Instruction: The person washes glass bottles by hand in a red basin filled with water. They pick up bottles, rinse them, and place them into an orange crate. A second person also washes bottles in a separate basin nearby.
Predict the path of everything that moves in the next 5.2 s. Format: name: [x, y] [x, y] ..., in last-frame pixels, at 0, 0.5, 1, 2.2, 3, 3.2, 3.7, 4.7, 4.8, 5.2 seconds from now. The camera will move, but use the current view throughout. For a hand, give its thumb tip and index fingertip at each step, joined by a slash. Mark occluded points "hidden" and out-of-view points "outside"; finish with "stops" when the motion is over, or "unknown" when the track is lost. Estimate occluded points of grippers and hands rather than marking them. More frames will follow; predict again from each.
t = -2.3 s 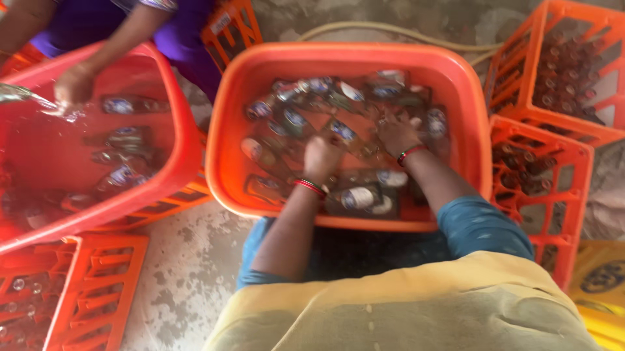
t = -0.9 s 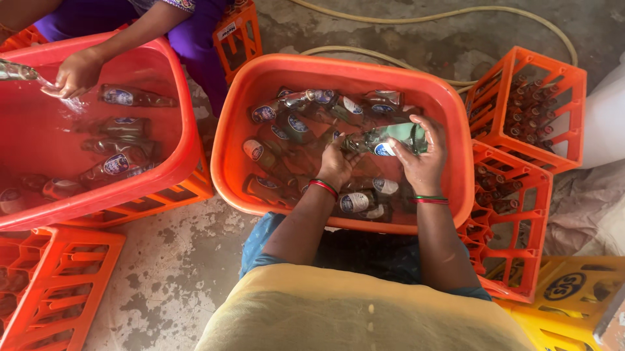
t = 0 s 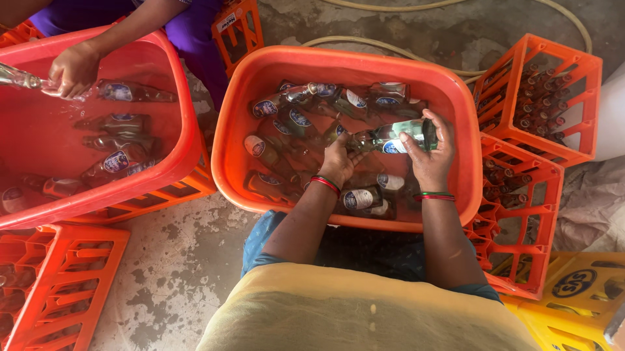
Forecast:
clear glass bottle with blue label: [395, 137] [396, 138] [395, 138] [394, 140] [379, 146] [408, 150] [406, 151] [376, 146] [401, 145] [407, 146]
left hand: [346, 133]/[352, 136] [346, 134]/[352, 137] [347, 135]/[353, 136] [346, 134]/[350, 136] [345, 125]/[353, 134] [358, 132]/[357, 134] [359, 126]/[356, 133] [344, 127]/[349, 137] [346, 130]/[350, 135] [330, 125]/[343, 133]
right hand: [402, 136]/[425, 113] [398, 138]/[439, 108] [395, 139]/[437, 108] [393, 142]/[429, 112] [435, 134]/[425, 139] [438, 140]/[423, 145] [437, 144]/[424, 145] [427, 139]/[416, 142] stops

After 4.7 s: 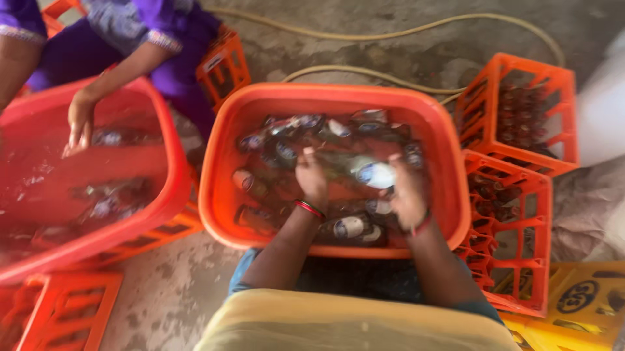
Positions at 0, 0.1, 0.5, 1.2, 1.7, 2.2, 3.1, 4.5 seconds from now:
clear glass bottle with blue label: [361, 170] [386, 167] [392, 167] [370, 166] [366, 168] [377, 156] [379, 147] [393, 130]
left hand: [329, 154]/[335, 162] [330, 156]/[335, 161] [314, 153]/[326, 160] [338, 146]/[327, 140] [328, 148]/[331, 148] [331, 143]/[339, 149] [333, 138]/[347, 147] [339, 134]/[348, 147]
right hand: [410, 159]/[400, 163] [411, 159]/[401, 162] [410, 157]/[401, 161] [405, 158]/[388, 161] [401, 161]/[395, 161] [407, 153]/[411, 148] [431, 149]/[416, 135] [451, 129]/[437, 119]

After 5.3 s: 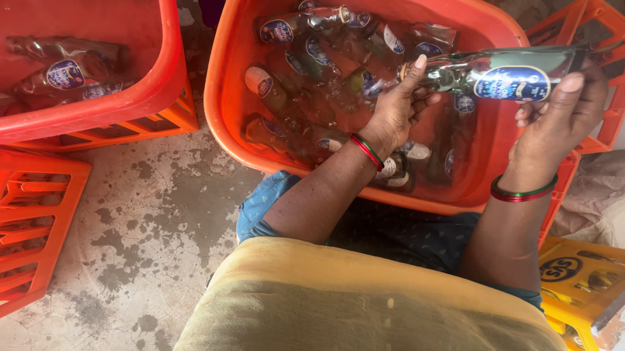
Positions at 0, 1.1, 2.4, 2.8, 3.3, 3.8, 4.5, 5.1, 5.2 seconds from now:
clear glass bottle with blue label: [498, 75] [410, 132] [437, 126] [467, 94] [486, 84] [490, 85] [499, 87] [502, 116] [558, 150]
left hand: [419, 61]/[427, 80] [386, 108]/[381, 113] [408, 100]/[401, 103] [396, 75]/[405, 87] [407, 74]/[423, 90] [410, 75]/[429, 99] [413, 78]/[434, 101] [515, 117]/[494, 82] [564, 156]/[553, 109]
right hand: [576, 84]/[562, 74] [429, 134]/[423, 129] [468, 122]/[459, 119] [522, 89]/[550, 83] [534, 73]/[579, 74] [530, 76]/[577, 73] [527, 82]/[585, 78] [533, 146]/[558, 130] [570, 174]/outside

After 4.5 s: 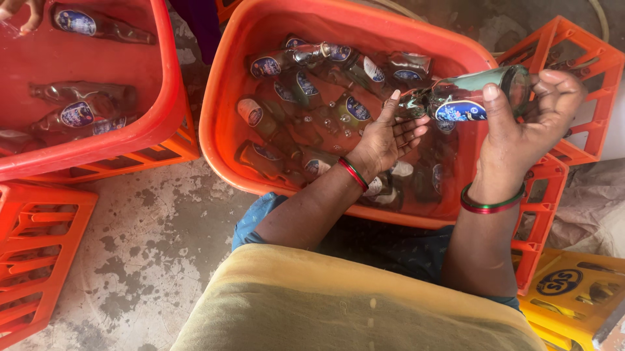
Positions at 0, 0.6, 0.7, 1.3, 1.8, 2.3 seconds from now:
clear glass bottle with blue label: [469, 97] [473, 122] [526, 149] [538, 181] hidden hidden
left hand: [393, 93]/[415, 112] [482, 122]/[463, 92] [532, 154]/[517, 113] [529, 157]/[527, 137] [389, 122]/[388, 102] [384, 118]/[379, 100]
right hand: [489, 90]/[537, 84] [504, 147]/[527, 133] [540, 171]/[594, 154] [528, 176]/[545, 175] [473, 177]/[486, 177] [411, 147]/[417, 143]

